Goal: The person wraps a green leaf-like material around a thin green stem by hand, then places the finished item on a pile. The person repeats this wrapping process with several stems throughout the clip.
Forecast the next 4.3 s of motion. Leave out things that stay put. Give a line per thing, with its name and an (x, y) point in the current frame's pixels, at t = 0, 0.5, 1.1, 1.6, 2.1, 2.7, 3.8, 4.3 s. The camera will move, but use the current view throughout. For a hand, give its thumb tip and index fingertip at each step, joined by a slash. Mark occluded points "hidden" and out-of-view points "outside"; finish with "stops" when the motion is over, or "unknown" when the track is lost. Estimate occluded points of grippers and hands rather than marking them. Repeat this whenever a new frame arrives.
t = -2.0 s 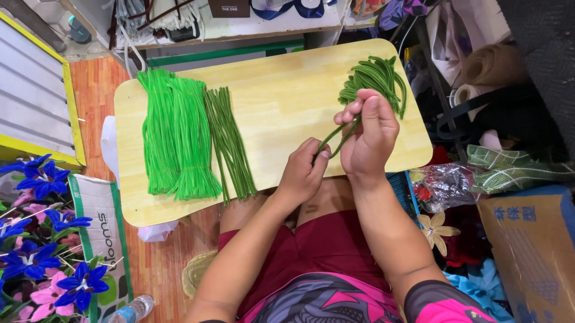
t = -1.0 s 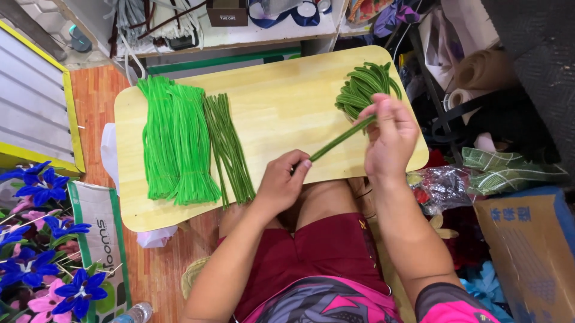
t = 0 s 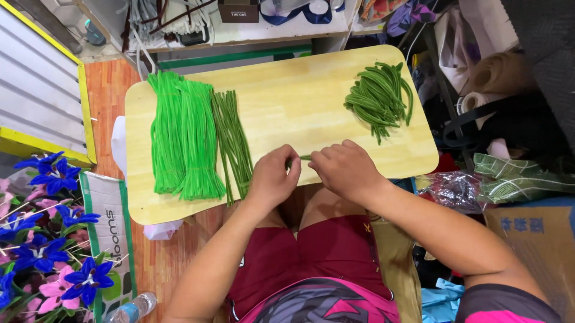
dark green pipe cleaner leaf: (306, 158) (313, 156) (322, 196) (322, 172) (322, 200) (316, 160) (317, 170) (312, 146)
left hand: (299, 160)/(296, 163) (304, 166)/(297, 168) (316, 192)/(317, 200) (309, 184)/(306, 180) (316, 196)/(317, 203) (310, 177)/(308, 176) (308, 154)/(311, 155) (305, 145)/(306, 142)
right hand: (314, 160)/(323, 165) (311, 162)/(307, 163) (324, 187)/(318, 195) (319, 178)/(317, 173) (322, 194)/(318, 197) (318, 174)/(315, 172) (319, 154)/(315, 155) (320, 151)/(319, 149)

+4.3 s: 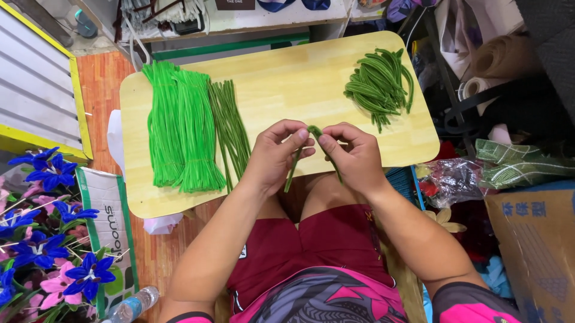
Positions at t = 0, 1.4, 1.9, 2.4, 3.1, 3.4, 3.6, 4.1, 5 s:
dark green pipe cleaner leaf: (314, 132) (311, 154) (315, 153) (320, 171) (308, 149) (301, 143) (300, 141) (303, 122) (317, 128)
left hand: (306, 131)/(307, 129) (298, 132)/(303, 134) (300, 141)/(305, 136) (306, 155)/(308, 152) (285, 126)/(287, 126) (273, 120)/(276, 120) (269, 121)/(270, 117) (297, 151)/(288, 123) (331, 174)/(349, 131)
right hand: (322, 138)/(321, 135) (311, 146)/(307, 145) (319, 152)/(314, 158) (315, 164)/(310, 170) (318, 156)/(311, 153) (323, 159)/(319, 153) (327, 159)/(321, 156) (324, 146)/(320, 151) (344, 150)/(354, 133)

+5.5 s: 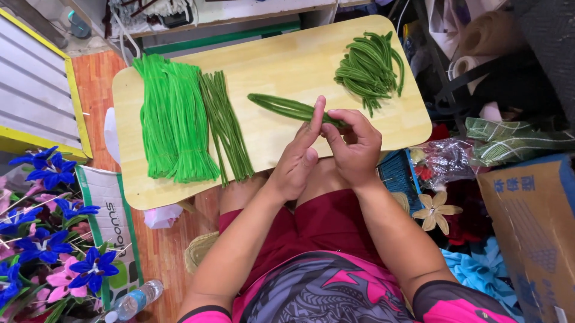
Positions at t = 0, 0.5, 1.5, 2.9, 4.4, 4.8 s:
dark green pipe cleaner leaf: (292, 109) (284, 112) (295, 134) (290, 135) (306, 132) (295, 146)
left hand: (315, 152)/(323, 103) (324, 154)/(313, 104) (303, 133)/(296, 142) (304, 128)/(308, 133) (301, 138)/(305, 142) (305, 147)/(304, 154)
right hand: (324, 124)/(332, 112) (325, 118)/(327, 115) (322, 133)/(320, 131) (312, 131)/(308, 126) (308, 138)/(314, 135) (311, 144)/(300, 138)

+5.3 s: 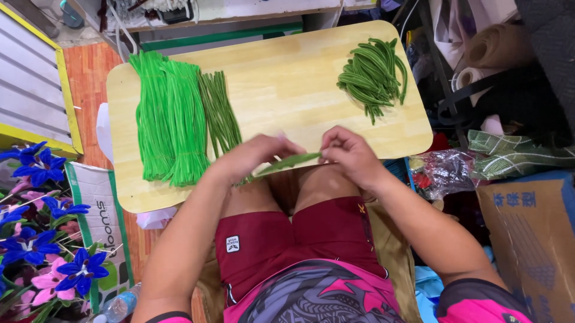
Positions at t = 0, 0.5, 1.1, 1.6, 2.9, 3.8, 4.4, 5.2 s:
dark green pipe cleaner leaf: (287, 163) (286, 102) (277, 105) (328, 115) (346, 81) stops
dark green pipe cleaner: hidden hidden hidden hidden (238, 122) (259, 124) (265, 109) (256, 122)
left hand: (286, 141)/(302, 151) (312, 130)/(313, 128) (302, 116)/(306, 114) (199, 98)/(206, 97) (235, 129)/(229, 120) (207, 80)/(218, 73) (261, 91)/(270, 83) (231, 82)/(242, 103)
right hand: (321, 151)/(321, 144) (315, 137)/(312, 131) (313, 135)/(315, 154) (349, 141)/(349, 151) (242, 135)/(243, 137) (265, 122)/(260, 123) (266, 121)/(266, 137) (265, 120)/(258, 125)

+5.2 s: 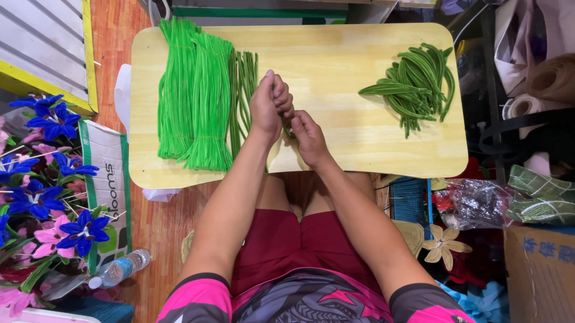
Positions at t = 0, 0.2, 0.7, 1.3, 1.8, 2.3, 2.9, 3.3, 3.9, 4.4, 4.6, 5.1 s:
dark green pipe cleaner: (286, 118) (286, 120) (287, 119) (274, 113) (263, 110) (279, 119) (250, 120) (252, 114) (264, 119) (274, 124) (287, 127) (281, 125)
left hand: (268, 71)/(275, 96) (257, 71)/(269, 96) (260, 74)/(266, 97) (235, 71)/(241, 92) (211, 64)/(220, 83) (276, 121)/(274, 123) (246, 94)/(240, 89) (235, 81)/(234, 84) (250, 87)/(249, 90) (251, 95)/(254, 99) (263, 108)/(266, 112) (253, 111)/(260, 114)
right hand: (295, 117)/(286, 121) (294, 116)/(280, 132) (297, 117)/(284, 127) (289, 118)/(281, 127) (289, 120)/(285, 131) (289, 117)/(282, 127) (262, 153)/(254, 149) (259, 154)/(260, 155) (261, 155)/(260, 157) (269, 148)/(268, 143) (285, 130)/(281, 129) (277, 139)/(272, 139)

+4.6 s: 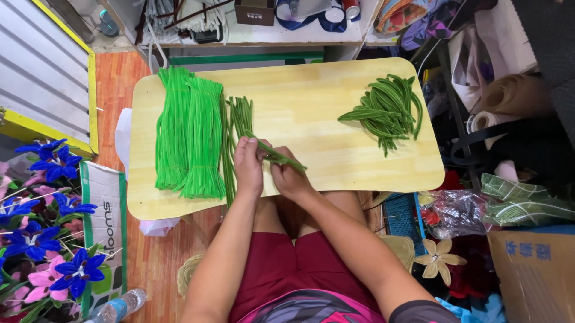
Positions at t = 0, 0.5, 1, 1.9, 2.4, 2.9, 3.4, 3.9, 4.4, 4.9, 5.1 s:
dark green pipe cleaner: (277, 155) (271, 154) (269, 156) (271, 159) (269, 158) (274, 150) (289, 144) (298, 165) hidden hidden hidden
dark green pipe cleaner: hidden hidden hidden (258, 139) (275, 146) (389, 118) (316, 181) (330, 197) (310, 172) (328, 183) (330, 195)
left hand: (254, 140)/(257, 143) (245, 143)/(251, 145) (242, 146)/(249, 148) (249, 144)/(255, 147) (246, 152)/(250, 153) (262, 135)/(260, 130) (292, 142)/(288, 141) (310, 158)/(310, 162) (273, 133)/(286, 141) (293, 143)/(296, 153) (330, 167)/(325, 176)
right hand: (275, 158)/(271, 158) (268, 167)/(263, 167) (268, 165)/(262, 165) (269, 163)/(266, 161) (283, 149)/(285, 148) (384, 123)/(391, 120) (315, 170)/(315, 168) (316, 164)/(317, 160) (311, 182)/(317, 170) (385, 162)/(373, 155) (348, 149)/(348, 138)

